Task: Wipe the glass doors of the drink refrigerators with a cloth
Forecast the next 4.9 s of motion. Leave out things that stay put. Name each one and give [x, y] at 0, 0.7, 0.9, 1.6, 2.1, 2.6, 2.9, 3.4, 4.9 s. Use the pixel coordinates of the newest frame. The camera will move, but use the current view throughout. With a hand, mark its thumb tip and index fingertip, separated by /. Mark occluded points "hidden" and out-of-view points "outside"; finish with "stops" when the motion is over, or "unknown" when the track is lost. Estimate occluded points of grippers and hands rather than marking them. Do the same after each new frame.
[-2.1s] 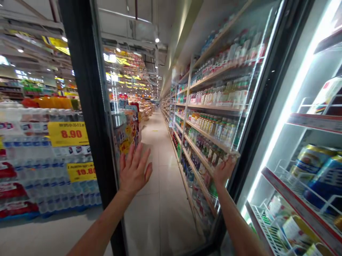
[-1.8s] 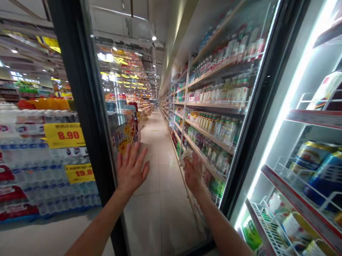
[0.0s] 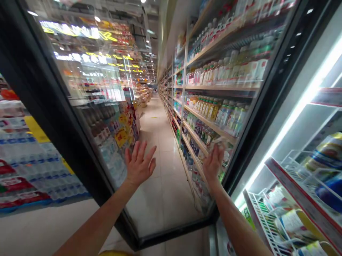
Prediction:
white cleaning cloth: [220, 147] [210, 142] [208, 138] [191, 122] [193, 121] [187, 106] [190, 117] [194, 127] [140, 193]
left hand: [154, 159]/[156, 148] [154, 156]/[157, 145] [154, 155]/[156, 144] [154, 154]/[155, 144] [154, 152]/[154, 141] [153, 145]/[155, 136] [153, 143]/[154, 134] [154, 143]/[156, 135] [133, 204]/[127, 196]
right hand: [213, 155]/[218, 145] [207, 153]/[206, 142] [202, 151]/[201, 140] [189, 137]/[186, 126] [194, 131]/[193, 120] [179, 122]/[178, 111] [186, 127]/[185, 118] [190, 139]/[188, 132] [146, 200]/[141, 195]

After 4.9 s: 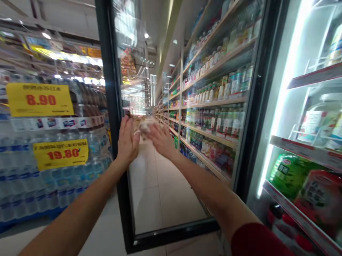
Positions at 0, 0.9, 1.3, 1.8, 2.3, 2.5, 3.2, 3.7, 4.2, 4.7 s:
white cleaning cloth: [146, 128] [213, 114] [189, 131] [199, 135] [199, 147] [234, 136] [199, 134] [181, 134] [184, 153] [171, 143]
left hand: [137, 134]/[131, 120] [153, 142]/[147, 125] [161, 142]/[158, 126] [163, 149]/[161, 134] [166, 157]/[164, 144] [166, 159]/[165, 145] [168, 161]/[167, 148] [182, 145]/[183, 136] [179, 161]/[182, 155] [170, 150]/[174, 142]
right hand: [154, 140]/[147, 133] [214, 127]/[213, 118] [203, 137]/[197, 129] [205, 144]/[203, 134] [205, 155]/[202, 146] [225, 143]/[230, 134] [196, 146]/[198, 134] [208, 145]/[212, 132] [203, 143]/[208, 132] [203, 144]/[207, 132]

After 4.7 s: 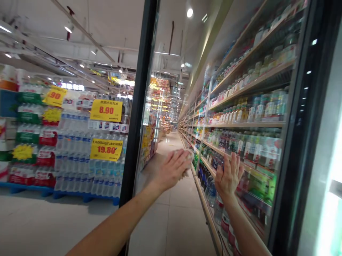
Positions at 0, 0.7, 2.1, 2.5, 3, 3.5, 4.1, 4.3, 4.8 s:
white cleaning cloth: [184, 158] [174, 137] [202, 169] [203, 172] [171, 184] [173, 201] [174, 155] [188, 200] [197, 166]
left hand: [182, 164]/[188, 157] [181, 150]/[185, 141] [195, 171]/[204, 166] [195, 180]/[205, 175] [167, 190]/[175, 185] [167, 202]/[177, 198] [177, 175]/[184, 168] [182, 203]/[191, 199] [195, 175]/[203, 170]

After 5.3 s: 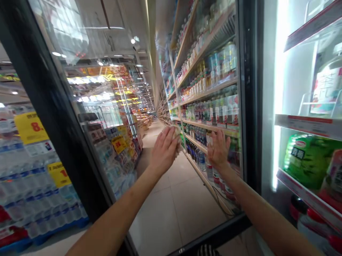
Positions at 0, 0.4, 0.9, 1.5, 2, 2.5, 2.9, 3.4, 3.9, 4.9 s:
white cleaning cloth: [174, 137] [196, 132] [217, 123] [231, 161] [210, 142] [178, 111] [149, 120] [91, 126] [121, 155] [163, 189]
left hand: [179, 151]/[182, 142] [198, 149]/[202, 140] [219, 141]/[223, 131] [232, 164]/[237, 158] [207, 147]/[213, 139] [181, 127]/[183, 117] [149, 133]/[152, 123] [116, 141]/[111, 128] [129, 173]/[129, 163] [155, 193]/[163, 185]
right hand: [209, 145]/[213, 132] [222, 148]/[225, 136] [238, 149]/[241, 136] [252, 151]/[255, 138] [228, 144]/[231, 131] [209, 132]/[211, 117] [192, 132]/[192, 118] [188, 133]/[188, 120] [186, 136]/[187, 122] [179, 151]/[176, 138]

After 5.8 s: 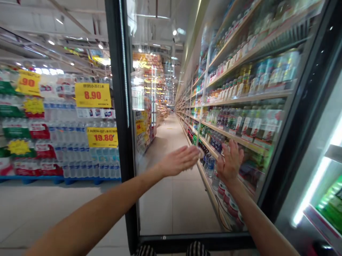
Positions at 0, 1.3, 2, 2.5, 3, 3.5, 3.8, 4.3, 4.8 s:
white cleaning cloth: [197, 154] [197, 157] [206, 140] [223, 143] [222, 146] [202, 161] [234, 164] [248, 172] [244, 173]
left hand: [190, 162]/[198, 156] [192, 167]/[201, 160] [166, 158]/[166, 143] [169, 157]/[167, 143] [169, 158]/[168, 144] [172, 167]/[172, 155] [169, 178]/[171, 166] [166, 184]/[167, 171] [166, 186]/[167, 173]
right hand: [220, 156]/[223, 143] [216, 163]/[218, 150] [207, 150]/[207, 140] [221, 155]/[222, 144] [224, 157]/[223, 146] [207, 171]/[204, 161] [220, 173]/[227, 164] [231, 178]/[239, 169] [226, 179]/[235, 170]

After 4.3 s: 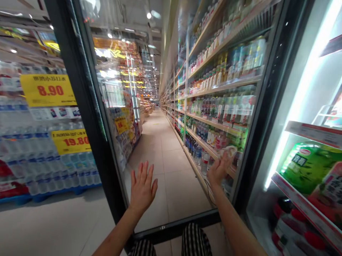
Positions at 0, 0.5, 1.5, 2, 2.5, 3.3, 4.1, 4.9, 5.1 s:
white cleaning cloth: [229, 154] [226, 154] [126, 155] [146, 160] [169, 164] [211, 146] [223, 135] [199, 123] [225, 112]
left hand: [154, 178]/[153, 165] [154, 180]/[153, 167] [115, 195]/[103, 182] [125, 191]/[115, 177] [150, 171]/[148, 155] [169, 164]/[170, 151] [174, 158]/[176, 144] [163, 138]/[159, 121] [160, 137]/[157, 119]
right hand: [215, 161]/[222, 152] [211, 163]/[219, 153] [138, 171]/[127, 164] [155, 172]/[145, 168] [176, 170]/[170, 165] [207, 155]/[213, 144] [219, 143]/[225, 133] [209, 128]/[207, 118] [220, 125]/[224, 113]

